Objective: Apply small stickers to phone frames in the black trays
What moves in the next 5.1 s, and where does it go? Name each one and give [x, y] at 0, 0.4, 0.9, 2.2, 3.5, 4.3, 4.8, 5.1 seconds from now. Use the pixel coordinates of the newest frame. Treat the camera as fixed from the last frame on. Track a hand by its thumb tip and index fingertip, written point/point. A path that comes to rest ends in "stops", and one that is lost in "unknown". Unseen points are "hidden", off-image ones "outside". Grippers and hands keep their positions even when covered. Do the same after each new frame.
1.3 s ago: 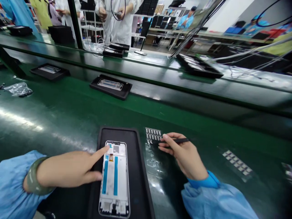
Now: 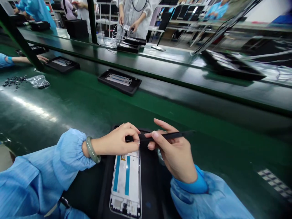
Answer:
black tweezers: [165, 136] [160, 137] [153, 131] [147, 136] [146, 134] [145, 137] [155, 130] [149, 131]
small sticker: [138, 142] [135, 144] [132, 137] [127, 142] [127, 142] [127, 143] hidden hidden
left hand: [137, 145]/[137, 146] [131, 147]/[131, 146] [122, 158]/[125, 147] [124, 161]/[125, 150] [124, 160]/[126, 146] [123, 157]/[127, 147] [123, 156]/[128, 148] [123, 155]/[129, 147]
right hand: [153, 131]/[154, 119] [141, 134]/[141, 124] [139, 129]/[139, 124] [131, 134]/[131, 128] [130, 134]/[131, 128] [130, 138]/[129, 131] [139, 127]/[140, 121] [134, 129]/[135, 124]

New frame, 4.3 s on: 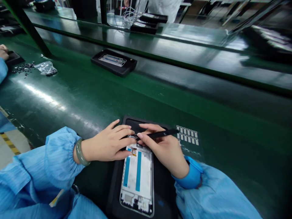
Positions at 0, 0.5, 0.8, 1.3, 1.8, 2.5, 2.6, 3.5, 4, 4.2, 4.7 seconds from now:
black tweezers: [158, 134] [172, 127] [164, 128] [163, 131] [161, 132] [161, 134] [161, 134] [158, 137] [160, 138] [163, 136] [158, 137]
right hand: [139, 133]/[139, 126] [151, 123]/[153, 115] [145, 124]/[147, 119] [143, 128]/[144, 122] [142, 128]/[142, 122] [142, 130]/[142, 122] [142, 130]/[142, 122] [141, 132]/[138, 124] [144, 132]/[142, 123] [144, 131]/[144, 122] [140, 133]/[139, 125]

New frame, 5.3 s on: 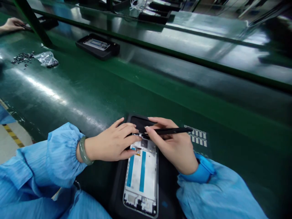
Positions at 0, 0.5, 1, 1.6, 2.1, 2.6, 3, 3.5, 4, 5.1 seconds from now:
black tray with phone frame: [141, 173] [141, 173] [141, 173] [135, 170] [136, 115] [143, 86] [167, 74] [161, 69] stops
black tray with phone frame: hidden hidden hidden outside outside outside [261, 104] [203, 116] [146, 162] [140, 176]
black tweezers: [167, 131] [164, 136] [166, 139] outside [289, 129] [286, 129] [232, 115] [177, 144] outside [221, 144]
left hand: [135, 151]/[141, 139] [135, 151]/[140, 141] [130, 149]/[130, 139] [160, 190]/[147, 172] [143, 116]/[140, 112] [149, 107]/[148, 106] [149, 85]/[150, 76] [150, 98]/[150, 94] [132, 139]/[124, 106] [179, 172]/[183, 154]
right hand: [148, 127]/[147, 118] [146, 130]/[142, 122] [144, 135]/[145, 123] [269, 124]/[277, 132] unknown

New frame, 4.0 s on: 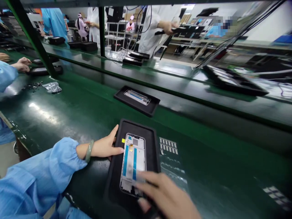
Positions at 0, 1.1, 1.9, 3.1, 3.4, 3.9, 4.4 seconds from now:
black tray with phone frame: [134, 164] [132, 180] stops
black tweezers: [153, 211] [187, 151] [175, 149] [148, 141] [147, 141] [147, 141] [151, 144]
small sticker: hidden [166, 152] [145, 149] [130, 148] [130, 148] [129, 147] hidden
left hand: [124, 152]/[116, 124] [164, 179]/[166, 163] [142, 154]/[142, 154] [128, 164]/[126, 154] [128, 164]/[126, 154] [129, 162]/[130, 153] [127, 156]/[130, 152]
right hand: [156, 190]/[145, 180] [174, 144]/[176, 141] [155, 143]/[158, 136] [136, 138]/[138, 136] [136, 139]/[138, 137] [135, 140]/[136, 138] [137, 141]/[139, 141]

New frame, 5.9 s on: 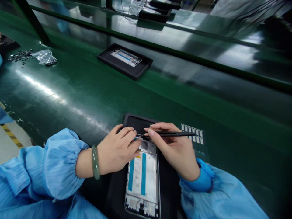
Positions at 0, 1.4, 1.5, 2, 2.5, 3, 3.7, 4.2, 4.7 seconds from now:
black tweezers: [168, 134] [169, 134] [169, 134] [168, 136] [162, 146] [168, 137] [162, 130] [166, 135] [208, 136]
left hand: [139, 152]/[141, 141] [139, 152]/[141, 141] [139, 153]/[141, 141] [139, 152]/[140, 140] [141, 153]/[140, 140] [141, 165]/[142, 140] stops
right hand: [149, 130]/[150, 128] [149, 130]/[150, 126] [149, 130]/[150, 127] [149, 131]/[149, 128] [145, 137]/[142, 133] [149, 133]/[149, 129] [144, 130]/[144, 124] [148, 132]/[147, 124] [183, 133]/[173, 129]

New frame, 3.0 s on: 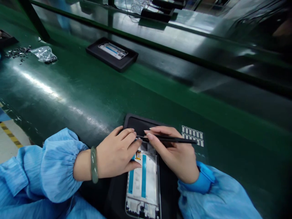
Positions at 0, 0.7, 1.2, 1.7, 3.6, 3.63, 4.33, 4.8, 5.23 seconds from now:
black tray with phone frame: hidden hidden hidden hidden outside outside [233, 160] [143, 166] [145, 174]
black tweezers: [169, 139] [163, 132] [166, 137] [209, 139] outside outside hidden hidden [242, 159]
left hand: [141, 166]/[142, 141] [140, 163]/[141, 141] [140, 164]/[141, 141] [140, 165]/[138, 142] [113, 118]/[113, 110] [113, 118]/[114, 110] [120, 124]/[127, 112] [124, 135]/[128, 119] [159, 153]/[163, 140]
right hand: [149, 134]/[150, 130] [145, 132]/[144, 125] [148, 133]/[147, 125] [184, 135]/[174, 131] outside outside unknown

